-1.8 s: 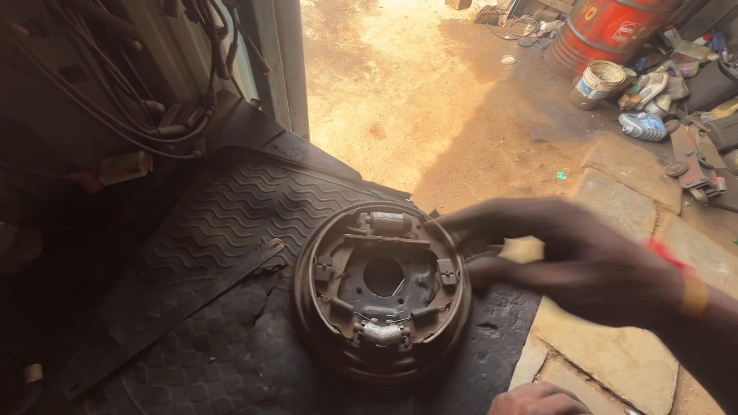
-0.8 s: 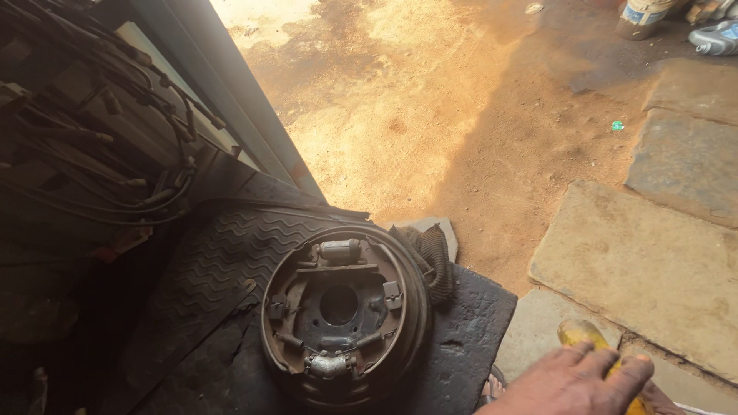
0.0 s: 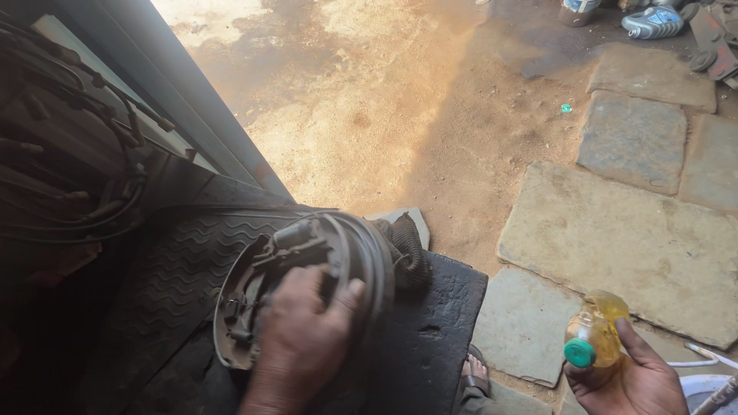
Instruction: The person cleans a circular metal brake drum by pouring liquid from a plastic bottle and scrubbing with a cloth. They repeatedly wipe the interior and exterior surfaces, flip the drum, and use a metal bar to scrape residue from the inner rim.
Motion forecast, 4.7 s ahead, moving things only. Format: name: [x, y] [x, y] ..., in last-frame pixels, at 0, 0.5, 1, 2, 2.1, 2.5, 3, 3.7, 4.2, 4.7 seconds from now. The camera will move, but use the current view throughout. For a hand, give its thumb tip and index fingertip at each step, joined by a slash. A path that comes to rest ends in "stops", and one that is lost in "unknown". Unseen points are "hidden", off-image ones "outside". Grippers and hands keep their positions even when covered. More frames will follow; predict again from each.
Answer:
round metal brake drum plate: [297, 294] [304, 315] [304, 344] [304, 344] [304, 344] [304, 344] [304, 344] [304, 344] [302, 347] [289, 351]
green-capped plastic bottle of yellow liquid: [596, 331] [636, 305] [629, 275] [304, 228] [333, 255] [467, 257] [426, 274] [293, 285] [403, 194] [319, 293]
left hand: [348, 284]/[332, 279] [255, 307]/[284, 299] [200, 380]/[198, 362] [191, 397]/[214, 372] [186, 399]/[211, 373] [185, 404]/[206, 378] [184, 402]/[207, 379] [181, 408]/[200, 383] [227, 388]/[216, 364] [205, 395]/[212, 368]
right hand: [631, 327]/[596, 316] [670, 307]/[626, 289] [626, 263]/[601, 251] [279, 268]/[283, 238] [312, 295]/[313, 259] [443, 308]/[430, 289] [394, 341]/[387, 298] [250, 345]/[246, 336] [351, 266]/[356, 228] [292, 364]/[290, 335]

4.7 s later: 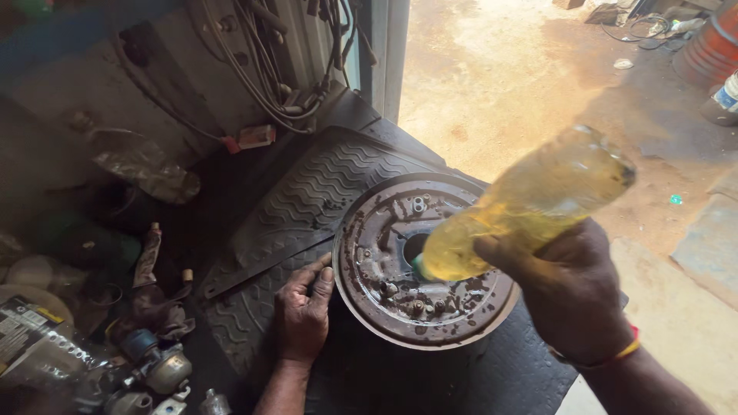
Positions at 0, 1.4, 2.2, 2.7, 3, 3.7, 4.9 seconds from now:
round metal brake drum plate: [424, 262] [425, 262] [418, 266] [413, 264] [423, 272] stops
green-capped plastic bottle of yellow liquid: [528, 207] [571, 222] [369, 146] [290, 168] [297, 136] stops
dirty pinkish cloth rag: hidden hidden hidden hidden hidden [209, 174] [451, 257]
left hand: [330, 269]/[331, 255] [332, 269]/[329, 253] [325, 276]/[325, 265] [321, 271]/[320, 260] [291, 280]/[288, 267] [291, 235]/[301, 231] [326, 249]/[333, 253]
right hand: [488, 252]/[483, 233] [532, 261]/[526, 219] [382, 150]/[370, 127] [268, 147]/[260, 142] [323, 245]/[293, 211] [596, 319]/[584, 277] [471, 278]/[443, 251]

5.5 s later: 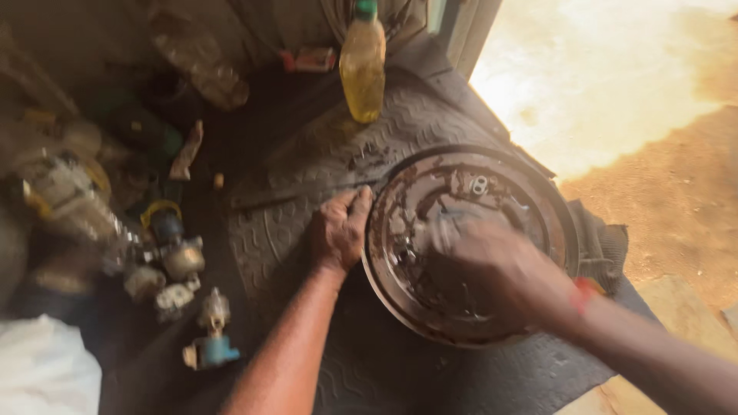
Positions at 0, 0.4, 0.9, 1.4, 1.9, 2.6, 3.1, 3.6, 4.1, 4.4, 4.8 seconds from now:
round metal brake drum plate: [467, 246] [475, 256] [477, 249] [476, 241] [483, 243] [477, 242] [486, 257] [478, 253] [474, 250] [477, 252] [472, 242]
dirty pinkish cloth rag: [438, 236] [412, 210] [388, 224] [450, 292] [448, 291] [413, 304] [428, 174] [416, 222] [400, 177] [409, 169] [510, 186]
left hand: [365, 189]/[362, 207] [368, 193]/[358, 220] [366, 193]/[364, 210] [380, 193]/[369, 218] [372, 192]/[364, 212] [376, 194]/[368, 212] [376, 191]/[368, 209] [384, 195]/[375, 202] [375, 192]/[368, 202] stops
right hand: [452, 257]/[444, 244] [430, 217]/[408, 214] [410, 243]/[384, 230] [497, 332]/[457, 336] [457, 284]/[421, 287] [433, 304]/[414, 304] [444, 220]/[417, 217] [448, 230]/[428, 223] [416, 196]/[395, 190] [436, 176]/[426, 160] [496, 201]/[504, 195]

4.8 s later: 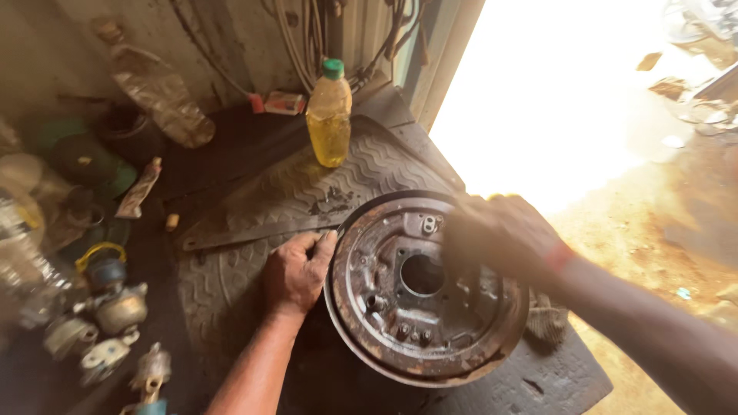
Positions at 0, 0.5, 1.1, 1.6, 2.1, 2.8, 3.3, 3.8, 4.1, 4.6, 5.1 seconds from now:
round metal brake drum plate: [426, 288] [423, 291] [424, 287] [425, 284] [437, 277] [439, 293] [441, 287] [438, 289] [432, 284] [437, 287] [431, 281]
dirty pinkish cloth rag: [459, 236] [447, 238] [468, 256] [381, 229] [353, 263] [373, 217] [367, 208] [368, 210] [440, 212] [441, 311] [447, 326]
left hand: [333, 236]/[327, 247] [334, 239]/[328, 248] [333, 237]/[328, 247] [334, 237]/[330, 248] [328, 232]/[327, 245] [325, 229]/[325, 237] [325, 230]/[324, 238] [331, 233]/[328, 241] [337, 237]/[332, 243] [347, 238]/[341, 246] [339, 238]/[334, 245]
right hand: [447, 250]/[454, 244] [447, 258]/[440, 247] [457, 324]/[447, 274] [372, 319]/[379, 253] [353, 370]/[346, 289] [339, 289]/[348, 239] [344, 268]/[355, 250] [355, 259]/[364, 231] [450, 223]/[438, 209] [445, 411]/[455, 332] outside/[461, 369]

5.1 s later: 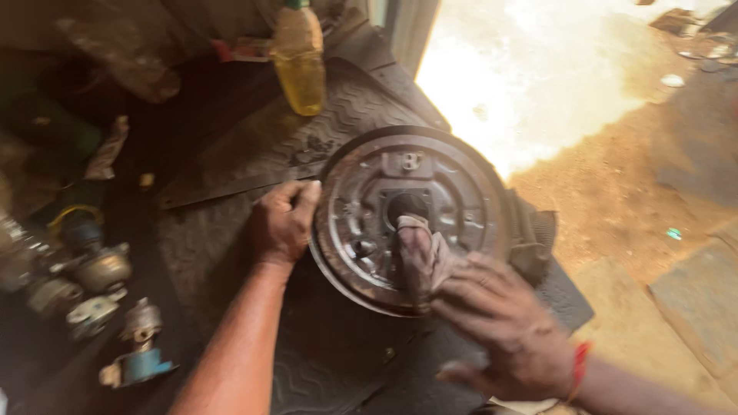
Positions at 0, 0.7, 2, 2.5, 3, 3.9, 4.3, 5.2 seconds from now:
round metal brake drum plate: [409, 220] [406, 215] [404, 224] [406, 224] [406, 222] [409, 231] [399, 245] [425, 229]
dirty pinkish cloth rag: [423, 259] [354, 231] [364, 159] [346, 164] [342, 173] [484, 224] [475, 227] [486, 184]
left hand: [312, 181]/[310, 190] [312, 180]/[311, 188] [286, 175]/[297, 198] [295, 176]/[294, 198] [300, 178]/[295, 201] [304, 161]/[314, 177] [309, 185]/[315, 187] [319, 185]/[323, 181]
right hand: [444, 365]/[437, 298] [371, 360]/[345, 281] [359, 225]/[353, 201] [341, 201]/[328, 166] [354, 210]/[332, 201] [536, 190]/[510, 191] [507, 214]/[497, 205] [492, 170]/[493, 173]

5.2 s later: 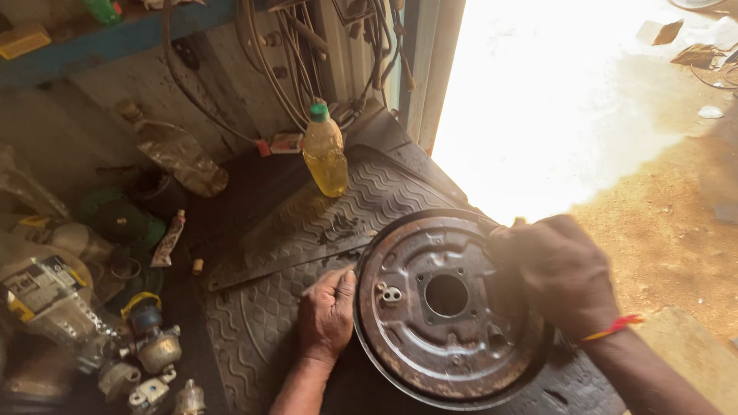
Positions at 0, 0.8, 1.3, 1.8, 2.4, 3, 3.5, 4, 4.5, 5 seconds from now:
round metal brake drum plate: [452, 308] [448, 310] [452, 310] [458, 307] [443, 304] [437, 308] [436, 305] [444, 309] [452, 300] [452, 300]
dirty pinkish cloth rag: [507, 259] [369, 257] [367, 283] [358, 284] [490, 285] [531, 246] [533, 304] [396, 213] [445, 216] [432, 207]
left hand: [347, 272]/[351, 265] [340, 279]/[351, 276] [338, 284]/[353, 274] [337, 283]/[355, 277] [332, 273]/[347, 267] [327, 264]/[335, 265] [347, 260]/[340, 260] [350, 267]/[341, 266] [354, 262]/[345, 263] [356, 261]/[346, 261]
right hand: [511, 247]/[513, 248] [370, 261]/[372, 261] [359, 295]/[359, 294] [357, 300]/[363, 293] [476, 272]/[472, 280] [530, 238]/[523, 243] [535, 310]/[529, 302] [398, 227]/[404, 223] [441, 223]/[437, 216] [417, 220]/[415, 220]

